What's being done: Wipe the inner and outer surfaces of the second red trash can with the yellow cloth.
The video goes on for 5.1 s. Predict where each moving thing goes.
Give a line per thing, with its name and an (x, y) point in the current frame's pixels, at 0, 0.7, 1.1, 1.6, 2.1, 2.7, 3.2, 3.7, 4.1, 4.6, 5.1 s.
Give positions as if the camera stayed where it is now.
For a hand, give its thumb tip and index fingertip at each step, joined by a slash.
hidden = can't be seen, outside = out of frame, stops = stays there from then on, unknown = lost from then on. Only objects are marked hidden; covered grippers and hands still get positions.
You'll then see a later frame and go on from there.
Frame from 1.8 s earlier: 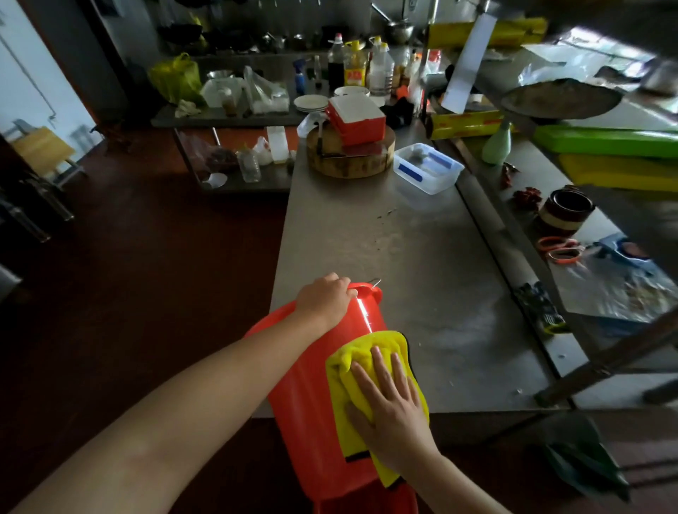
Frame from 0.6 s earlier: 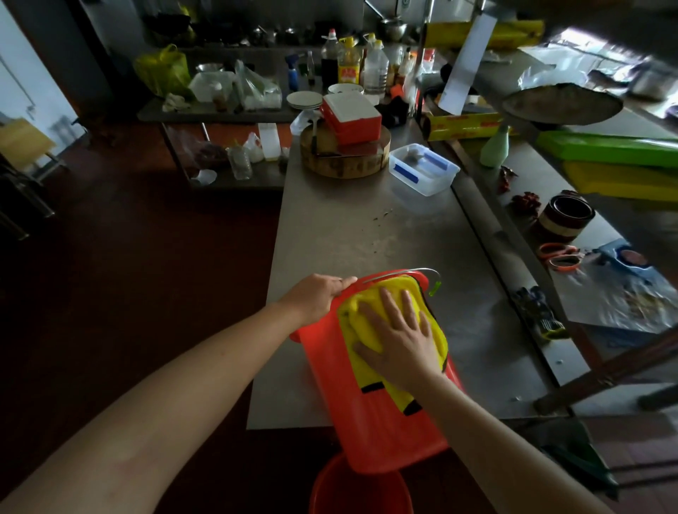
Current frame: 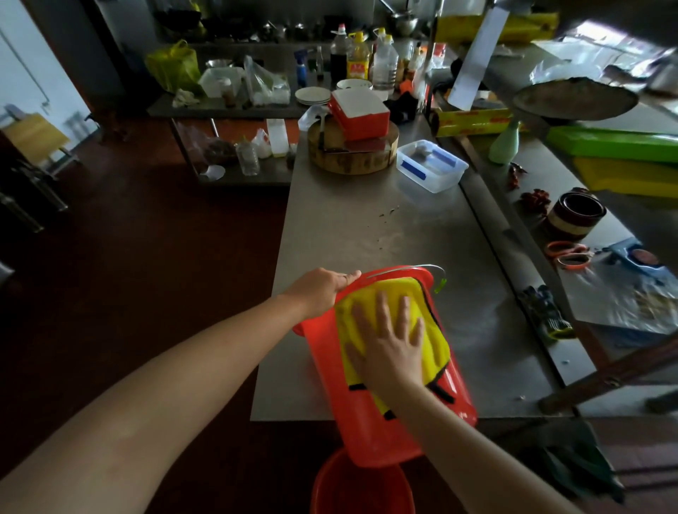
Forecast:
red plastic bucket with wire handle: (381, 366) (382, 363) (388, 361) (381, 358) (395, 360) (389, 356) stops
yellow cloth with black trim: (392, 337) (437, 343) (390, 353) (447, 366) (407, 378) (441, 395) (421, 396) (403, 329) (431, 410) (412, 333) (430, 397)
left hand: (332, 286)/(357, 269) (334, 283)/(363, 267) (339, 281)/(367, 266) (340, 282)/(370, 265) (347, 282)/(376, 262) (347, 281)/(378, 262) (351, 280)/(381, 264) (356, 276)/(377, 264) (354, 276)/(379, 263) (354, 277)/(378, 264) (351, 281)/(371, 265)
right hand: (347, 345)/(356, 304) (417, 329)/(432, 301) (347, 372)/(350, 331) (434, 356)/(447, 325) (365, 410)/(367, 366) (429, 400)/(439, 363) (382, 427)/(387, 383) (362, 336)/(373, 301) (397, 424)/(408, 380) (375, 332)/(388, 297) (399, 407)/(411, 366)

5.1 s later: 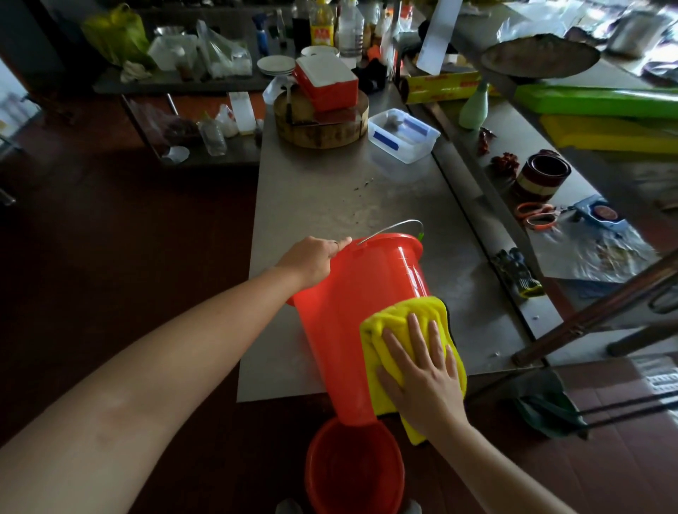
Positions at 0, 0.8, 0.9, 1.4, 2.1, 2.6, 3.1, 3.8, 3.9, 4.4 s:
red plastic bucket with wire handle: (368, 326) (364, 329) (359, 329) (352, 328) (335, 334) (331, 337) (342, 339) (343, 328) (343, 319) (355, 350)
yellow cloth with black trim: (411, 360) (387, 292) (380, 290) (401, 378) (356, 312) (387, 366) (408, 382) (422, 360) (420, 353) (391, 295)
left hand: (327, 254)/(347, 238) (343, 247)/(362, 232) (338, 248)/(356, 233) (317, 260)/(332, 243) (267, 286)/(284, 257) (286, 298)/(284, 265) (368, 433)/(342, 361) (372, 419)/(328, 356) (364, 400)/(325, 340) (306, 304)/(283, 298)
right hand: (382, 373)/(391, 333) (352, 291)/(362, 257) (349, 291)/(358, 257) (371, 392)/(378, 350) (324, 317)/(331, 281) (366, 375)/(371, 333) (390, 390)/(389, 347) (417, 344)/(414, 324) (415, 335)/(411, 315) (361, 289)/(362, 255)

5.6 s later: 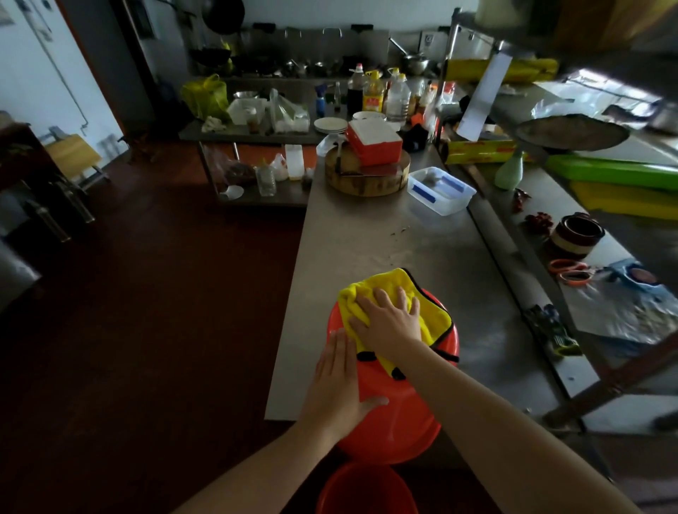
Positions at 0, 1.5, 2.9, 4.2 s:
red plastic bucket with wire handle: (392, 369) (394, 345) (397, 345) (400, 346)
yellow cloth with black trim: (394, 316) (426, 323) (439, 340) (428, 360)
left hand: (389, 398)/(347, 335) (388, 377)/(361, 325) (385, 376)/(358, 326) (385, 375)/(359, 331)
right hand: (351, 315)/(360, 293) (384, 308)/(398, 287) (413, 326)/(420, 306) (403, 362)/(402, 335)

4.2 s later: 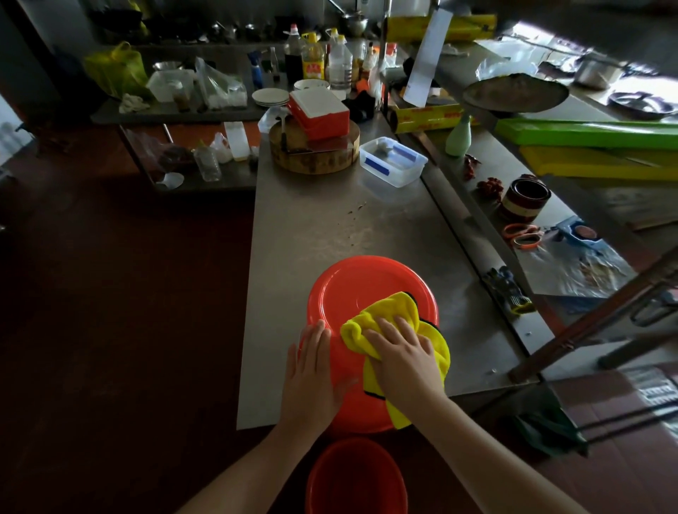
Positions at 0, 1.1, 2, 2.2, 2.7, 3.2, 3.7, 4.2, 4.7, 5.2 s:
yellow cloth with black trim: (398, 350) (370, 307) (386, 305) (397, 345) (391, 292) (404, 350) (400, 293) (414, 336) (421, 319) (388, 348)
right hand: (373, 356)/(369, 327) (348, 308)/(332, 289) (363, 309)/(347, 287) (370, 351)/(354, 323) (363, 286)/(354, 268) (381, 350)/(368, 326) (379, 289)/(371, 274) (397, 327)/(383, 306) (403, 324)/(394, 301) (364, 348)/(348, 328)

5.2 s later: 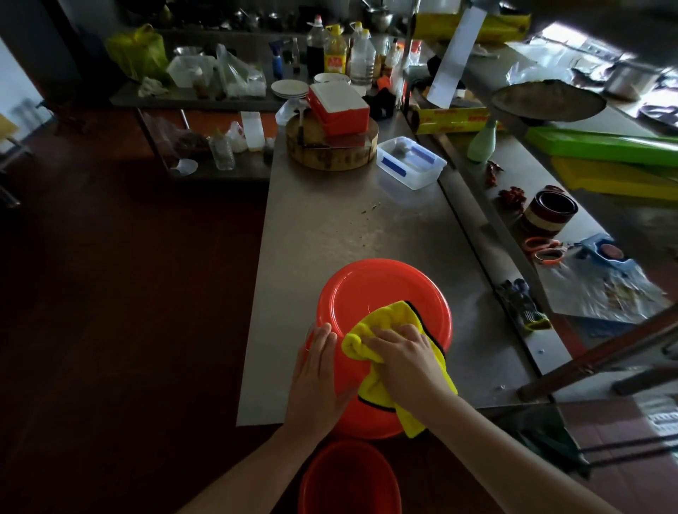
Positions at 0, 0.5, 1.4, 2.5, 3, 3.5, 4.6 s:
yellow cloth with black trim: (398, 360) (381, 300) (435, 372) (374, 306) (402, 294) (379, 280) (432, 366)
right hand: (374, 357)/(358, 336) (360, 297)/(347, 281) (412, 387)/(401, 358) (356, 297)/(341, 280) (381, 280)/(371, 268) (360, 272)/(351, 258) (424, 371)/(415, 338)

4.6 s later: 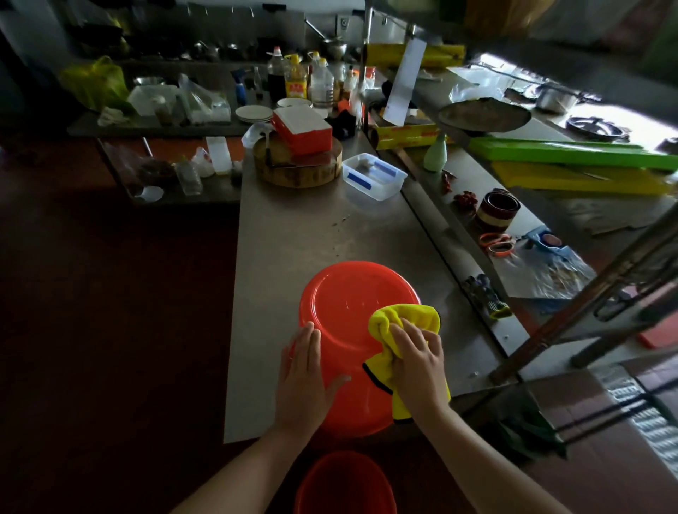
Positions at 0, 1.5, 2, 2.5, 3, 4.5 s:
yellow cloth with black trim: (407, 352) (333, 282) (380, 274) (393, 281) (396, 280) (459, 269)
left hand: (350, 372)/(312, 329) (307, 356)/(302, 318) (320, 336)/(326, 306) (373, 288)/(362, 279) (378, 291)/(369, 282) (411, 298)/(416, 267)
right hand: (400, 357)/(390, 329) (315, 271)/(311, 267) (372, 260)/(365, 255) (381, 287)/(388, 259) (398, 318)/(421, 304) (489, 252)/(480, 242)

